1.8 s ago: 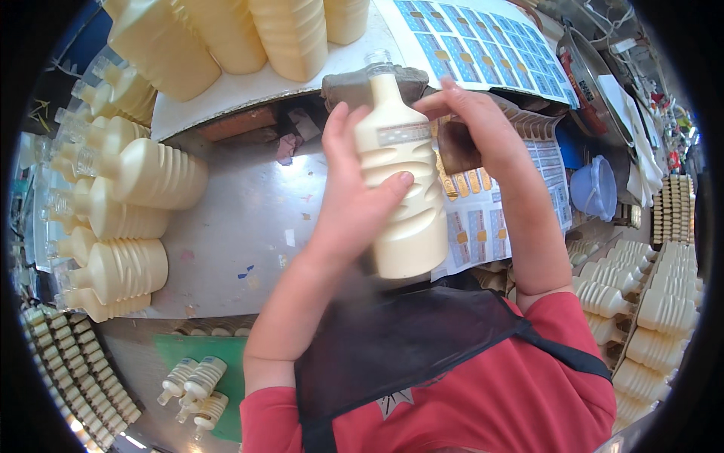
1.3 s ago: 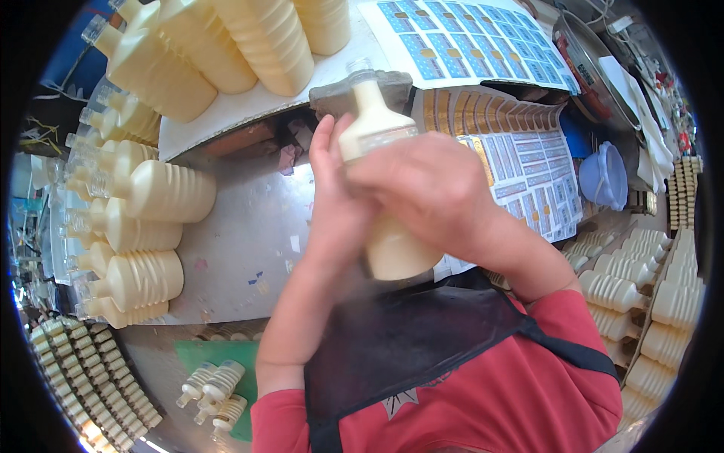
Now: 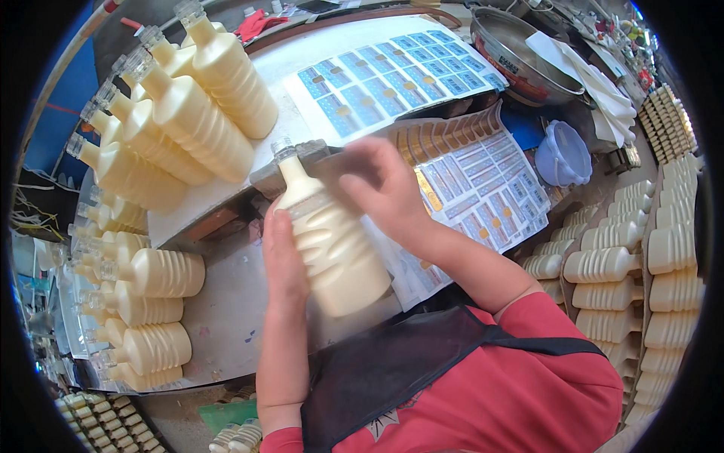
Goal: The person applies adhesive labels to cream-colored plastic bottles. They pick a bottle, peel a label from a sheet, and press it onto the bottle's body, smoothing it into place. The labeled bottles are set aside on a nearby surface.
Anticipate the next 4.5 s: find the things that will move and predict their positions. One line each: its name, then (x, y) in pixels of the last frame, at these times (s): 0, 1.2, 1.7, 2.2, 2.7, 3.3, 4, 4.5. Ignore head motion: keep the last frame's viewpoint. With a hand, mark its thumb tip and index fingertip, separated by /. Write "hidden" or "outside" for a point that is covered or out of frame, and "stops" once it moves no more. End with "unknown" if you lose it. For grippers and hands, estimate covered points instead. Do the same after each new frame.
brown flat scraper: (337, 176) (440, 269) (447, 273) (454, 276) (460, 278) (459, 270) hidden hidden
blue barcode label: hidden hidden hidden hidden hidden hidden (471, 85) (457, 91)
left hand: (278, 210)/(294, 193) (341, 282)/(292, 253) (339, 287)/(292, 263) (333, 289)/(290, 266) (337, 293)/(290, 268) (338, 298)/(294, 272) (332, 305)/(293, 277) (347, 302)/(298, 274)
right hand: (350, 177)/(348, 147) (419, 235)/(413, 220) (453, 278)/(451, 271) (449, 270)/(448, 257) (447, 245)/(441, 236) (449, 235)/(443, 223) (460, 107)/(457, 88) (463, 102)/(464, 99)

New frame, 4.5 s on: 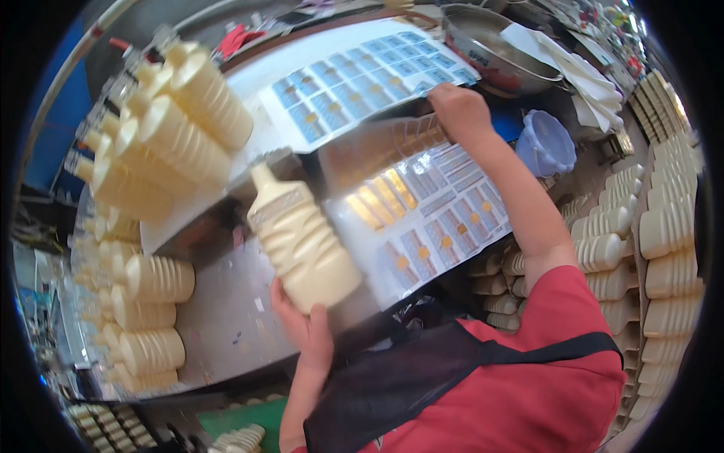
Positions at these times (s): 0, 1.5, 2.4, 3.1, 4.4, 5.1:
brown flat scraper: hidden (379, 301) (380, 302) (379, 305) (341, 251) hidden
blue barcode label: (428, 89) (322, 280) stops
left hand: (323, 301)/(278, 276) (313, 283)/(278, 264) (314, 285)/(278, 264) (317, 286)/(278, 265) (310, 273)/(273, 259) (288, 272)/(281, 258)
right hand: (434, 100)/(435, 97) (331, 276)/(341, 225) (333, 274)/(335, 231) (331, 277)/(341, 230) (349, 252)/(345, 224) (337, 335)/(327, 331)

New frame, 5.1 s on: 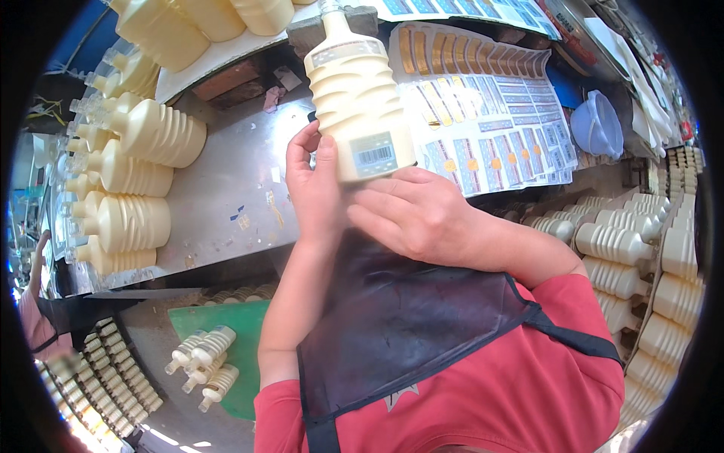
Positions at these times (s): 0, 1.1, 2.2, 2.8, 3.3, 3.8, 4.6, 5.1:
cream ribbed plastic bottle: (358, 102) (354, 104) (338, 104) (348, 101) (352, 100) (351, 100) (345, 108) (341, 106)
brown flat scraper: hidden (415, 142) (444, 163) hidden hidden (477, 178) (439, 126) (435, 129)
left hand: (328, 138)/(321, 124) (367, 180)/(319, 141) (357, 171)/(310, 135) (368, 167)/(343, 126) (366, 170)/(333, 123) (353, 153)/(300, 105) (349, 150)/(300, 110) (348, 143)/(297, 107)
right hand: (376, 218)/(367, 208) (417, 142)/(410, 122) (445, 134)/(431, 137) (462, 202)/(461, 187) (451, 212)/(455, 197) (463, 135)/(461, 124) (416, 92)/(407, 83) (414, 101)/(413, 96)

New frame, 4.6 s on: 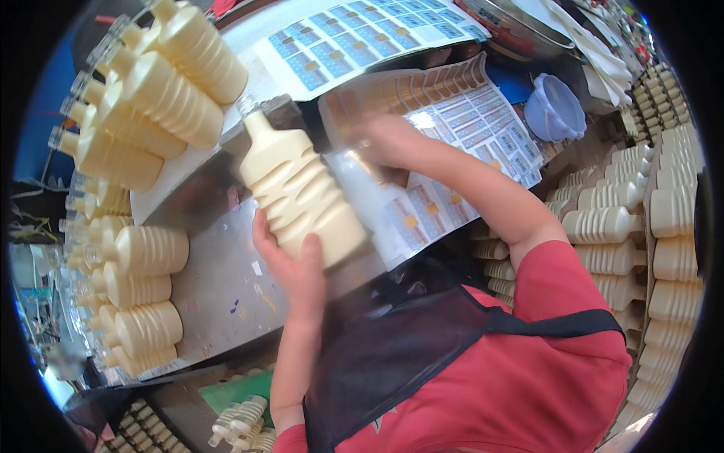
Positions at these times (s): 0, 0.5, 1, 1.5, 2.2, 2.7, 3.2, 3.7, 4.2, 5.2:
brown flat scraper: (394, 174) (392, 179) (401, 182) (416, 199) (449, 185) (439, 227) (402, 260) (352, 183) (339, 195) (339, 195)
gold strip label: hidden hidden hidden (374, 176) (403, 178) (355, 199) (311, 215) (288, 151) (284, 157) (284, 157)
left hand: (310, 236)/(258, 210) (306, 233)/(254, 209) (349, 238)/(335, 208) (389, 190)/(367, 181) (400, 197)/(403, 188) (325, 250)/(313, 236) (289, 203)/(276, 202) (261, 160)/(258, 170) (256, 163)/(256, 173) (250, 163)/(258, 170)
right hand: (363, 149)/(353, 142) (364, 158)/(362, 153) (373, 162)/(371, 159) (387, 173)/(385, 172) (403, 152)/(403, 181) (384, 181)/(392, 177) (328, 229)/(317, 220) (306, 137)/(314, 143) stops

